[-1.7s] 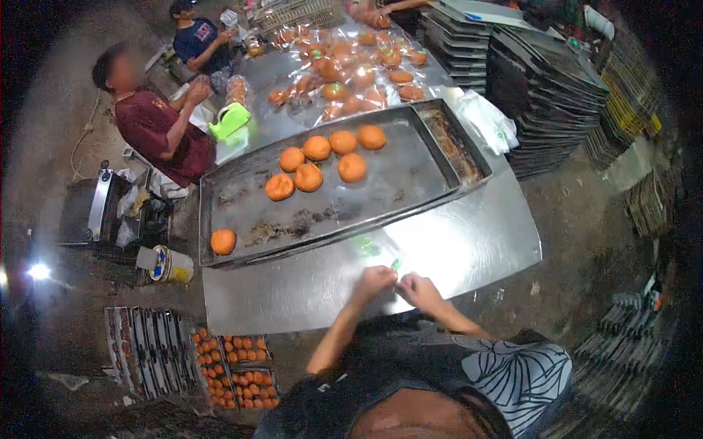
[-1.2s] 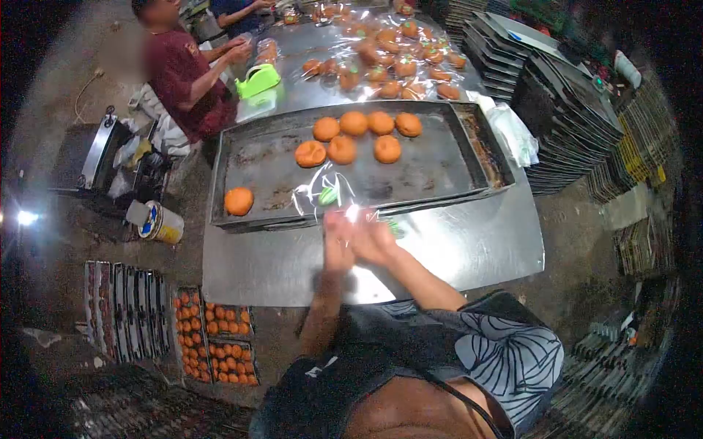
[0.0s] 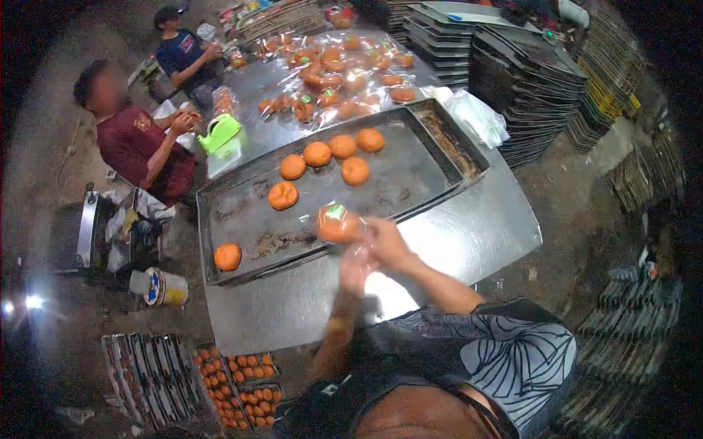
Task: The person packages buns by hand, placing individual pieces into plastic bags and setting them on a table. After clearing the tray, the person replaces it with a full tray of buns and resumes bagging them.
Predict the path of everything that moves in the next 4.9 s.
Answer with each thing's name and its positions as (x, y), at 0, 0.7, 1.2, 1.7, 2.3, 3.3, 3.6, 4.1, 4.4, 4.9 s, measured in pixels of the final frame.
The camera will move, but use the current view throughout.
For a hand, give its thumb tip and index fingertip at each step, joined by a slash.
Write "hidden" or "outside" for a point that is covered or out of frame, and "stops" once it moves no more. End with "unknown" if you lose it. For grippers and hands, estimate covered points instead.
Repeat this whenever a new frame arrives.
round golden bun: (355, 170) (355, 170) (355, 170) (311, 203) (325, 226) hidden hidden hidden hidden hidden
round golden bun: (316, 154) (316, 154) (316, 154) (316, 154) (316, 154) (316, 154) (316, 154) (324, 175) (320, 226) (294, 246)
round golden bun: (342, 146) (342, 146) (342, 146) (342, 146) (342, 146) (342, 146) (342, 146) (356, 165) (353, 204) (353, 204)
clear plastic bag with green label: hidden (394, 254) (341, 214) (237, 273) (326, 224) hidden hidden hidden hidden hidden
clear plastic bag with green label: hidden hidden hidden hidden hidden (384, 246) (313, 213) (225, 281) (258, 248) (260, 249)
left hand: (369, 258)/(370, 249) (409, 266)/(410, 264) (349, 237)/(350, 232) (237, 275)/(239, 268) (342, 246)/(352, 241) (408, 258)/(405, 253) (317, 239)/(320, 230) (228, 286)/(218, 281) (260, 255)/(250, 251) (271, 259)/(258, 253)
right hand: (361, 226)/(366, 209) (411, 274)/(409, 264) (366, 223)/(351, 218) (311, 212)/(310, 197) (350, 233)/(352, 219) (412, 256)/(403, 252) (345, 209)/(330, 207) (327, 177)/(329, 170) (332, 226)/(322, 209) (312, 259)/(296, 231)

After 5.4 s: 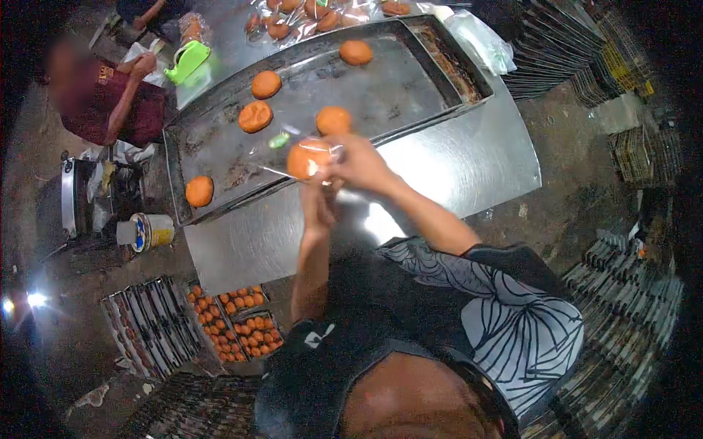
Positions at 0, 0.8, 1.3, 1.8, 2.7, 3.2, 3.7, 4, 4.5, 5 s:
round golden bun: (334, 121) (334, 121) (334, 121) (328, 120) (344, 21) hidden hidden hidden hidden hidden
dented golden bun: (255, 116) (255, 116) (255, 116) (255, 116) (255, 116) (255, 116) (255, 116) (255, 116) (216, 205) (265, 184)
clear plastic bag with green label: hidden (362, 186) (357, 179) (232, 192) (349, 17) hidden hidden hidden hidden hidden
clear plastic bag with green label: hidden hidden hidden hidden hidden (371, 186) (341, 184) (225, 192) (181, 229) (222, 154)
left hand: (328, 174)/(332, 162) (373, 203)/(372, 200) (386, 194)/(385, 190) (230, 193)/(232, 186) (407, 221)/(410, 214) (409, 202)/(410, 204) (371, 195)/(376, 185) (234, 199)/(239, 198) (180, 227)/(180, 220) (222, 169)/(245, 150)
right hand: (324, 151)/(329, 131) (378, 224)/(376, 213) (390, 181)/(378, 179) (317, 132)/(319, 116) (345, 63)/(357, 43) (415, 217)/(414, 216) (377, 160)/(369, 150) (244, 192)/(241, 183) (215, 211)/(197, 192) (272, 199)/(258, 178)

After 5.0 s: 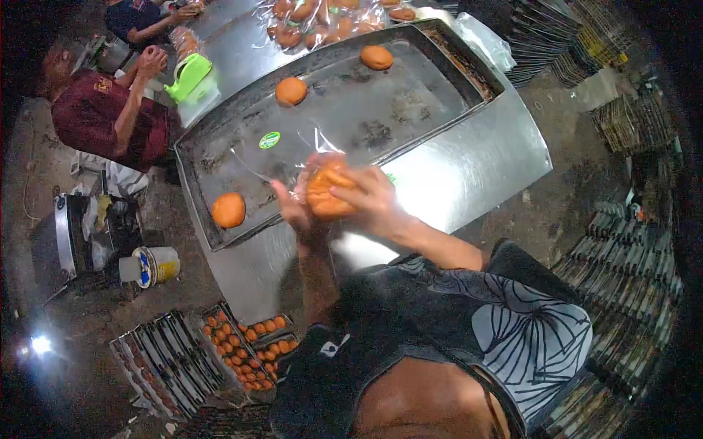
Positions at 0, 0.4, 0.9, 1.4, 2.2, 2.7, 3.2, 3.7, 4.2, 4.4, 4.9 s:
dented golden bun: (328, 190) (374, 156) (364, 163) outside hidden hidden hidden hidden hidden hidden hidden
round golden bun: (376, 57) (376, 57) (376, 57) (376, 57) (376, 57) (376, 57) (362, 213) (359, 252) outside hidden hidden
clear plastic bag with green label: (286, 157) (311, 158) (360, 156) outside hidden hidden hidden hidden hidden hidden hidden
clear plastic bag with green label: hidden hidden hidden hidden (409, 196) (326, 202) (297, 278) (377, 260) outside hidden hidden
clear plastic bag with green label: hidden hidden hidden hidden hidden hidden hidden hidden (415, 202) (438, 199) (434, 201)
left hand: (285, 174)/(315, 151) (358, 155)/(359, 132) (371, 175)/(381, 143) (416, 209)/(410, 206) (437, 210)/(436, 206) (327, 206)/(327, 199) (301, 282)/(294, 272) (383, 265)/(388, 243) (436, 218)/(431, 215) (439, 203)/(437, 203) (465, 199)/(461, 196)
right hand: (348, 203)/(339, 179) (389, 179)/(399, 133) (394, 180)/(414, 133) (384, 96)/(386, 71) (437, 203)/(428, 204) (376, 97)/(384, 71) (378, 209)/(366, 197) (411, 266)/(412, 240) (439, 185)/(433, 163) (457, 221)/(448, 218) (446, 188)/(437, 194)

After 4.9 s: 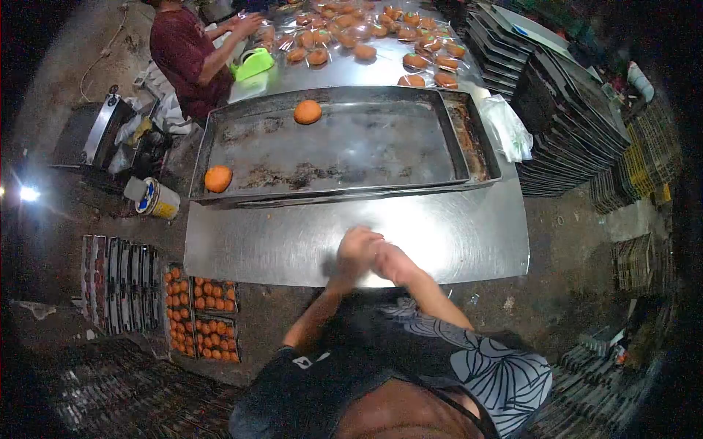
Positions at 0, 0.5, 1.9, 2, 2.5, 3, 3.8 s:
round golden bun: (308, 112) (308, 112) outside hidden hidden hidden hidden
round golden bun: (218, 179) (218, 179) (218, 179) (218, 179) (218, 179) (215, 182) (230, 191)
clear plastic bag with green label: (360, 239) (198, 227) outside hidden hidden hidden hidden
clear plastic bag with green label: hidden hidden hidden (361, 255) (336, 229) (178, 239) (190, 187)
left hand: (384, 247)/(383, 243) (193, 231)/(199, 228) (369, 259)/(372, 258) (362, 244)/(364, 241) (359, 249)/(361, 241) (175, 244)/(178, 233) (190, 198)/(208, 190)
right hand: (380, 235)/(373, 238) (258, 159)/(269, 140) (354, 237)/(358, 233) (367, 277)/(367, 275) (364, 244)/(358, 240) (201, 190)/(188, 177) (203, 212)/(217, 181)

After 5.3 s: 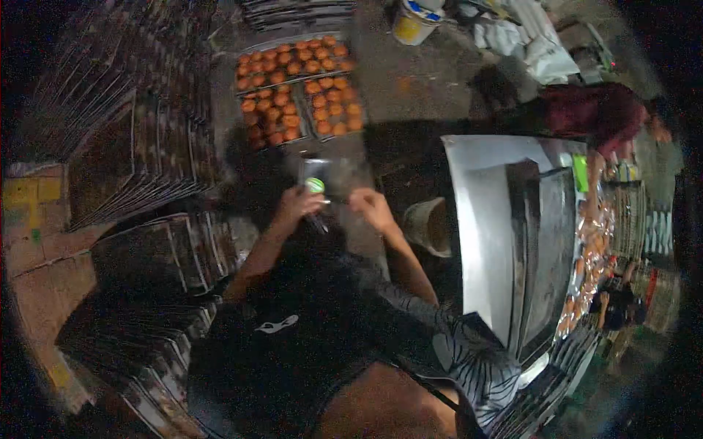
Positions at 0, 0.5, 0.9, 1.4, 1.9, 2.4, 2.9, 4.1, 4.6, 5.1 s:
clear plastic bag with green label: (316, 191) (207, 210) (243, 230) (228, 196) hidden hidden hidden hidden (469, 87) (335, 125)
metal tray full of buns: (292, 63) (292, 63) (292, 67) (300, 101) (304, 114) (307, 113) (295, 103) (508, 211) (501, 199) (497, 202)
left hand: (309, 188)/(316, 188) (212, 196)/(207, 200) (237, 200)/(234, 190) (233, 168)/(233, 169) (249, 142)/(248, 144) (229, 142)/(228, 144) (226, 63)/(225, 64) (492, 101)/(493, 99) (465, 87)/(460, 89) (336, 134)/(339, 136)
right hand: (357, 200)/(357, 198) (362, 204)/(362, 195) (300, 80)/(302, 79) (309, 114)/(311, 115) (334, 118)/(332, 118) (335, 121)/(333, 124) (305, 121)/(304, 128) (471, 248)/(457, 250) (481, 241)/(474, 263) (483, 237)/(478, 261)

